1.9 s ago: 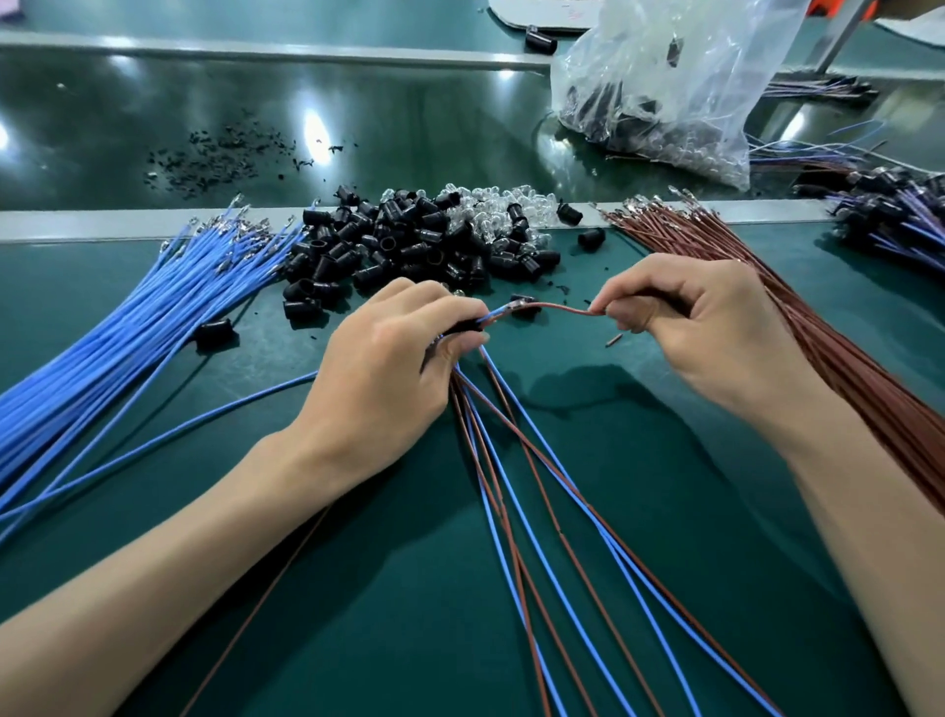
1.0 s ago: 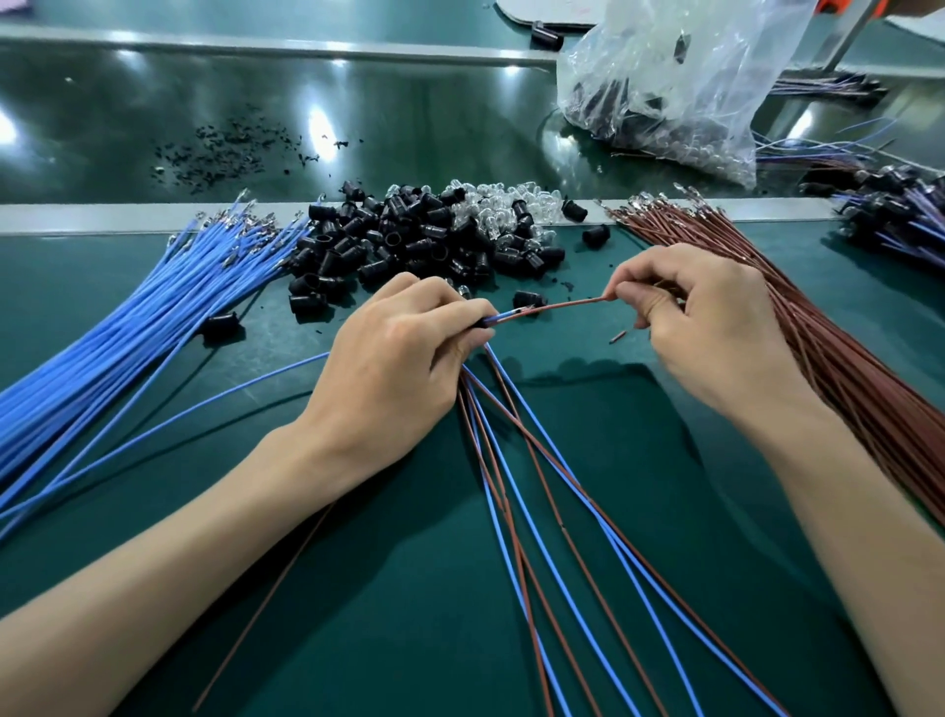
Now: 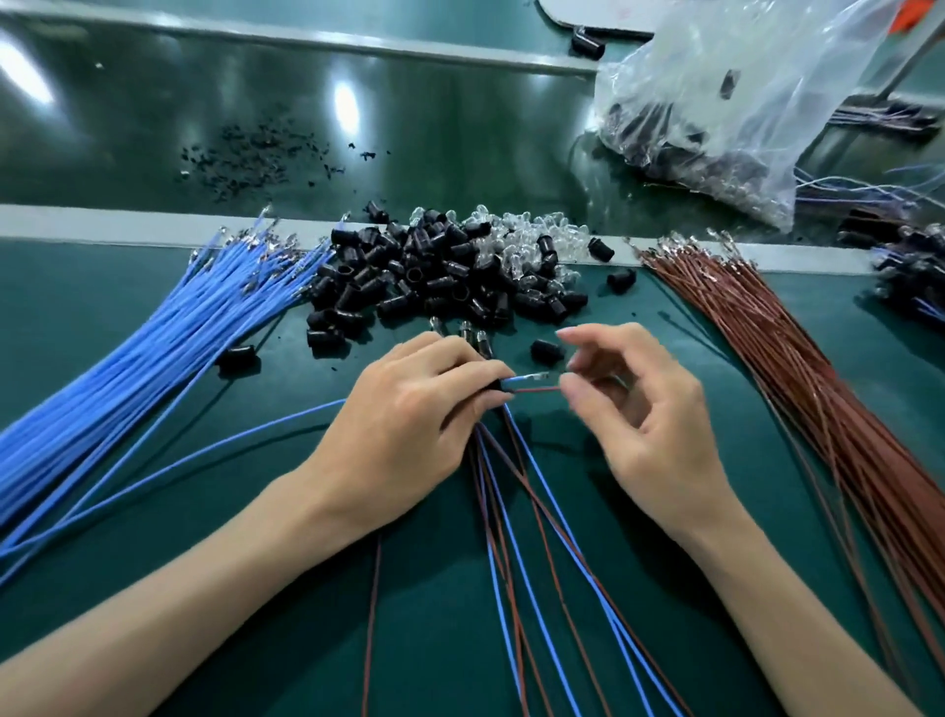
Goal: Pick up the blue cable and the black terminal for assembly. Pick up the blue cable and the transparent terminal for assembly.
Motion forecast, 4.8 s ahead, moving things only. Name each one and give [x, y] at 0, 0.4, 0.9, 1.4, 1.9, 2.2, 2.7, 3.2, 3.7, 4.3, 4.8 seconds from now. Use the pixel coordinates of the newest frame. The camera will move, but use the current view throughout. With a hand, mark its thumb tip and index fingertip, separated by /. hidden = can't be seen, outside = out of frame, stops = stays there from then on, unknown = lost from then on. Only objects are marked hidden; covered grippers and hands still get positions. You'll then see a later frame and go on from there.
blue cable: [281, 420] [281, 427] [284, 433] [256, 443] [265, 441] [281, 441] [273, 440] [279, 440] [275, 442] stops
brown cable: [376, 554] [393, 552] [425, 535] [425, 521] stops
black terminal sleeve: [492, 386] [479, 391] [481, 389] [467, 385] [461, 376] [465, 384] [462, 386] [466, 397] [454, 399] hidden hidden
transparent terminal: hidden hidden hidden [510, 251] [554, 247] [532, 388] [523, 382] [525, 397] [527, 409] [519, 401] [519, 405]
left hand: [500, 388]/[502, 370] [506, 385]/[505, 365] [514, 385]/[517, 364] [513, 371]/[512, 366] [509, 373]/[515, 368] [516, 380]/[519, 382] [518, 386]/[514, 386] [517, 394]/[510, 394] [516, 403]/[517, 418] [517, 401]/[522, 425] [526, 413]/[519, 441]
right hand: [556, 379]/[553, 345] [556, 381]/[567, 342] [535, 396]/[551, 380] [499, 255]/[505, 240] [547, 249]/[553, 252] [536, 388]/[539, 380] [528, 396]/[522, 383] [531, 400]/[524, 399] [529, 412]/[535, 382] [534, 398]/[531, 379] [537, 397]/[533, 381]

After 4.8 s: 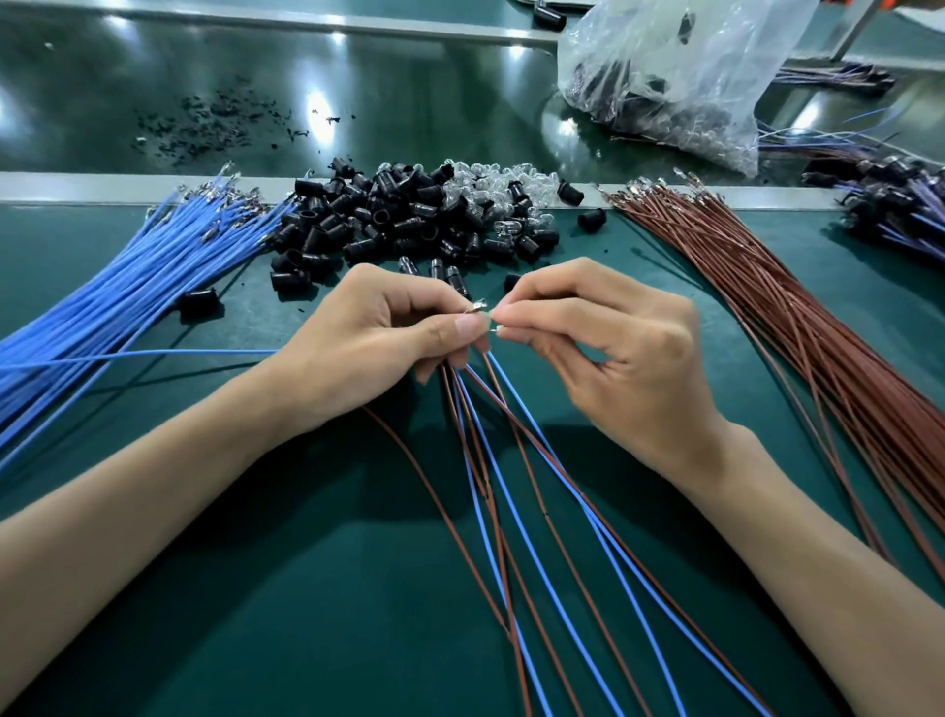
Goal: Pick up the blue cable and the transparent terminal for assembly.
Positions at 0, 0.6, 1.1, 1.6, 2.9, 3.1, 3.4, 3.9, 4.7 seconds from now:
blue cable: [229, 350] [224, 352] [227, 350] [225, 355] [236, 334] [239, 346] [245, 334] stops
brown cable: [399, 441] [392, 434] [395, 438] [393, 438] [390, 465] [392, 467] stops
transparent terminal: [492, 322] [488, 318] [490, 310] [492, 305] [484, 304] [492, 302] [491, 310] [497, 319] [490, 313]
left hand: [498, 321]/[492, 351] [481, 290]/[491, 305] [481, 295]/[484, 309] [483, 304]/[479, 302] [490, 309]/[479, 298] [487, 303]/[483, 296] [480, 305]/[480, 305] [483, 313]/[480, 316] [485, 307]/[474, 309]
right hand: [510, 313]/[504, 295] [501, 311]/[499, 295] [500, 310]/[494, 292] [494, 317]/[494, 293] [488, 319]/[490, 292] [497, 304]/[497, 284] [488, 331]/[489, 297] [509, 343]/[497, 314] [496, 324]/[492, 291]

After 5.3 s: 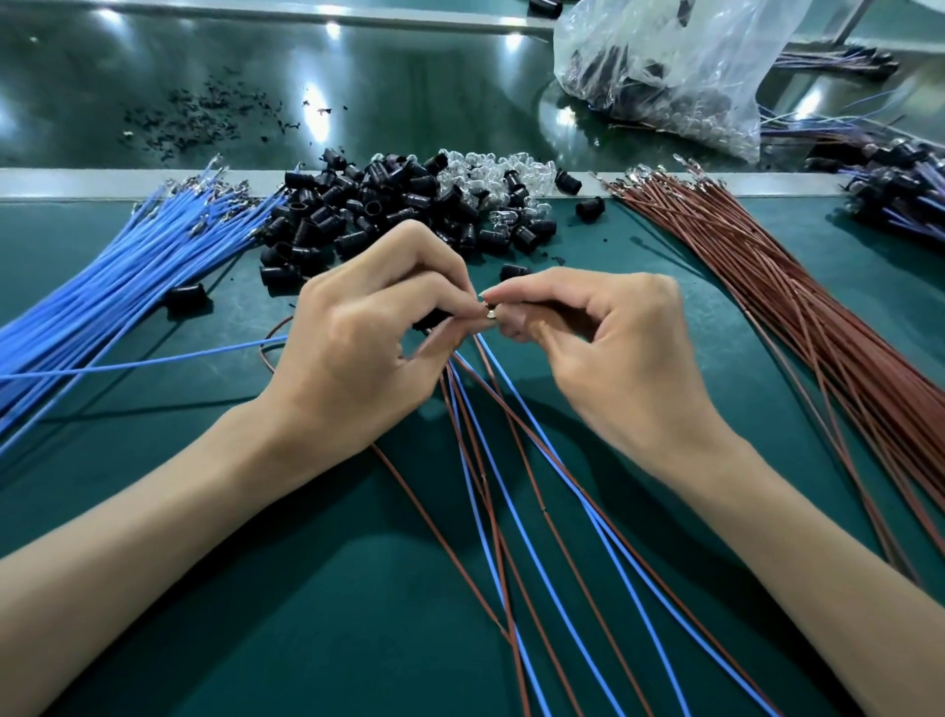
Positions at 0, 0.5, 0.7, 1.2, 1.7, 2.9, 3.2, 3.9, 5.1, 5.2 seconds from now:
blue cable: [236, 347] [238, 337] [237, 337] [236, 333] [241, 338] [389, 366] [382, 377] [389, 369] [463, 329] [463, 330]
brown cable: [396, 473] [393, 469] [394, 472] [394, 474] [399, 481] [405, 352] [398, 369] [395, 358] [476, 329] [477, 330]
black terminal sleeve: [430, 319] [427, 311] hidden hidden hidden [442, 328] [453, 323] [451, 328] [436, 353] [437, 354]
transparent terminal: [490, 310] [488, 301] [492, 302] [501, 292] [495, 310] [515, 284] [520, 292] [522, 291] [532, 293] [532, 295]
left hand: [481, 302]/[468, 302] [482, 293]/[476, 293] [480, 298]/[475, 298] [480, 295]/[472, 292] [484, 300]/[472, 300] [503, 284]/[509, 292] [499, 274]/[514, 304] [512, 283]/[522, 299] [523, 309]/[513, 317] [519, 306]/[512, 316]
right hand: [512, 313]/[484, 292] [488, 317]/[485, 286] [491, 318]/[490, 287] [494, 318]/[498, 274] [495, 323]/[495, 296] [512, 277]/[531, 268] [507, 303]/[513, 260] [513, 293]/[530, 258] [528, 295]/[527, 261] [528, 295]/[527, 260]

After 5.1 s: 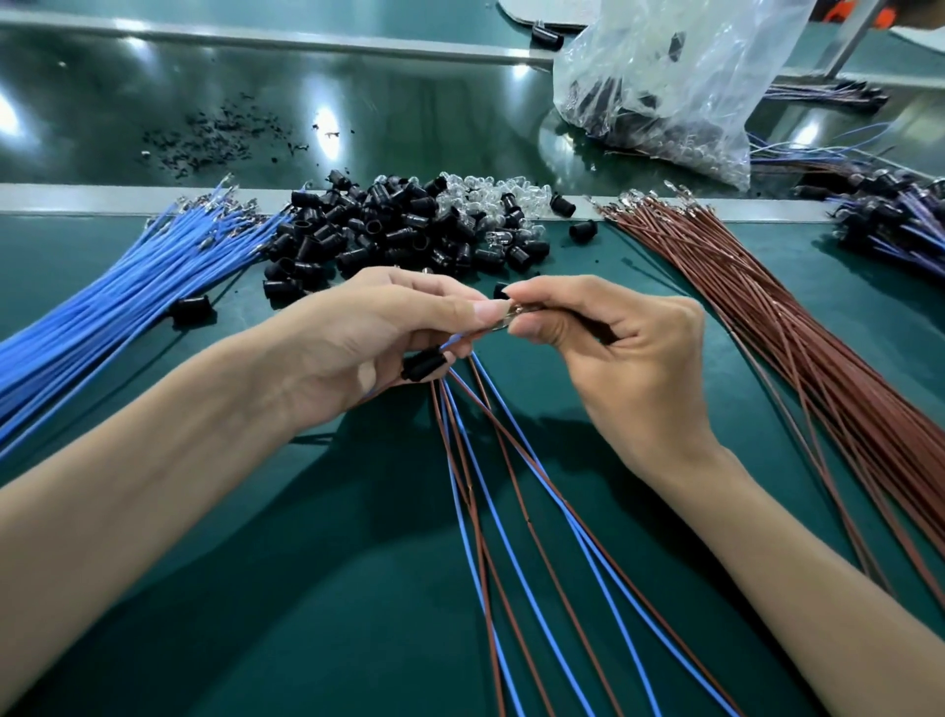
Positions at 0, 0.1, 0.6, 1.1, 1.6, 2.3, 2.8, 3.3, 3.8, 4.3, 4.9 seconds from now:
blue cable: [450, 342] [451, 343] [348, 418] [350, 416] [352, 423] [347, 452] [294, 403] [259, 367] [290, 385] [256, 392] [616, 530]
brown cable: [464, 342] [464, 343] [341, 418] [329, 424] [320, 436] [319, 463] [296, 440] [263, 411] [276, 405] [268, 397] [554, 513]
black terminal sleeve: [424, 364] [424, 365] [414, 379] [407, 388] [405, 397] [409, 415] [413, 365] [434, 328] [496, 319] [498, 343] [485, 315]
transparent terminal: [518, 309] [518, 310] [513, 318] [508, 330] [503, 335] [510, 335] [524, 312] [533, 306] [533, 308] [508, 299] [483, 291]
left hand: [507, 323]/[498, 331] [503, 321]/[497, 330] [498, 341]/[491, 351] [493, 353]/[470, 363] [491, 371]/[471, 366] [504, 363]/[467, 380] [472, 372]/[481, 342] [440, 333]/[403, 371] [500, 325]/[466, 373] [486, 373]/[437, 391] [515, 348]/[485, 403]
right hand: [515, 310]/[514, 278] [515, 310]/[514, 278] [507, 317]/[508, 291] [500, 327]/[494, 306] [503, 328]/[490, 308] [500, 332]/[487, 320] [519, 309]/[521, 305] [523, 304]/[518, 297] [470, 361]/[480, 265] [473, 354]/[475, 334] [451, 288]/[450, 264]

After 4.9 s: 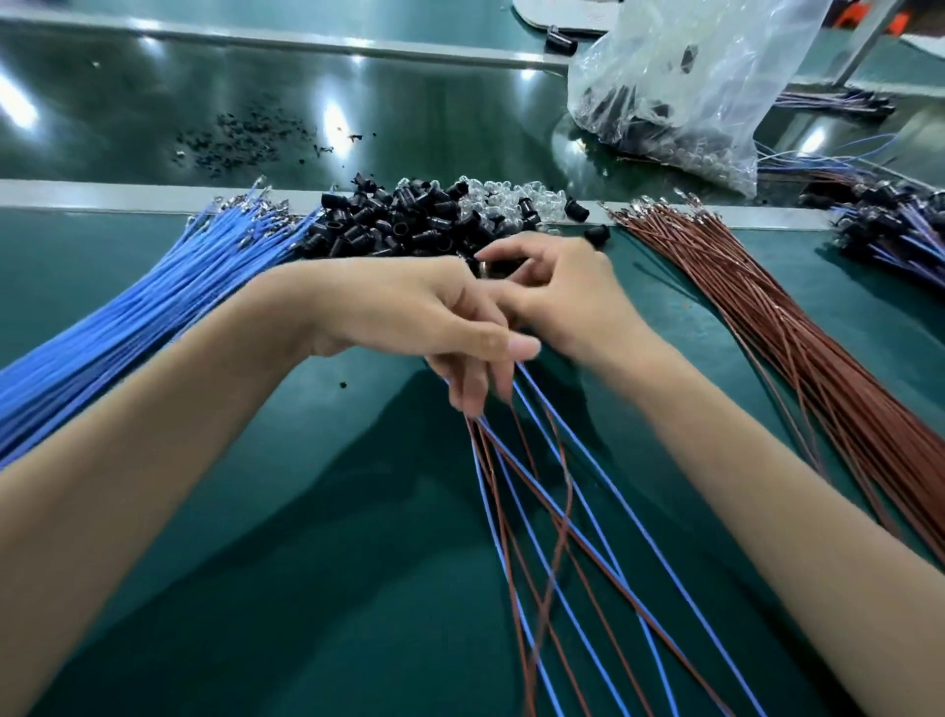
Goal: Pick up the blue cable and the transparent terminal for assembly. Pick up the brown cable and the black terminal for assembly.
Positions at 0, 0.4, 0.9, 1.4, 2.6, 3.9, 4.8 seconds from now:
brown cable: [570, 495] [598, 486] stops
black terminal sleeve: hidden hidden [469, 261] [488, 268] [540, 309] [470, 254] [481, 271]
brown cable: hidden hidden hidden hidden [600, 230] [716, 234] [705, 242]
small brown insulation scrap: hidden hidden [510, 266] [558, 331] stops
left hand: [539, 344]/[508, 394] [450, 240]/[425, 287] [495, 277]/[479, 252] [509, 268]/[498, 246] [537, 300]/[548, 333] [475, 268]/[483, 243] [493, 288]/[489, 264]
right hand: [474, 287]/[473, 265] [540, 272]/[534, 259] [520, 270]/[519, 279] [658, 271]/[688, 266] [592, 206]/[562, 213] [592, 241]/[592, 226] [543, 264]/[568, 250]

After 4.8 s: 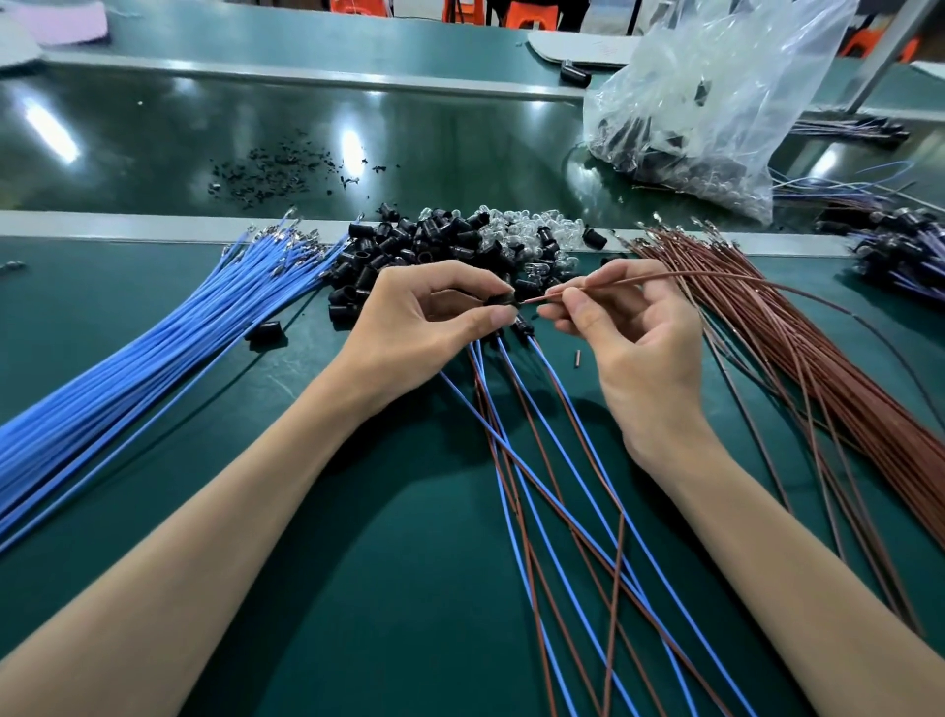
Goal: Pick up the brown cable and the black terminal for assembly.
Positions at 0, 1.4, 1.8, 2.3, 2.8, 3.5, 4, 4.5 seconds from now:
blue cable: [632, 525] [632, 525] [632, 525] [632, 525] [632, 525] [666, 584] stops
brown cable: [620, 513] [620, 513] [620, 513] [620, 513] [620, 513] [608, 555] [611, 540] [614, 528]
black terminal sleeve: [521, 327] hidden hidden hidden hidden [510, 310] [517, 315] [526, 320]
black terminal sleeve: [502, 300] [507, 326] [516, 317] [527, 313] [524, 302] [462, 244] [429, 228] [335, 230]
brown cable: [723, 275] [670, 281] [624, 288] [558, 310] [546, 296] [428, 280] [388, 350] [363, 308]
bunch of assembled blue and brown cables: [557, 517] [557, 517] [557, 517] [557, 517] [557, 517] [611, 541] [596, 533] [594, 528]
left hand: [514, 317]/[510, 294] [524, 328]/[521, 316] [522, 316]/[520, 301] [525, 309]/[523, 293] [517, 302]/[519, 283] [462, 241]/[455, 227] [441, 230]/[441, 214] [353, 222]/[347, 212]
right hand: [563, 294]/[588, 281] [605, 272]/[601, 285] [594, 276]/[591, 294] [552, 294]/[562, 310] [518, 320]/[537, 287] [548, 395]/[513, 290] [481, 384]/[500, 397] [541, 361]/[563, 394]

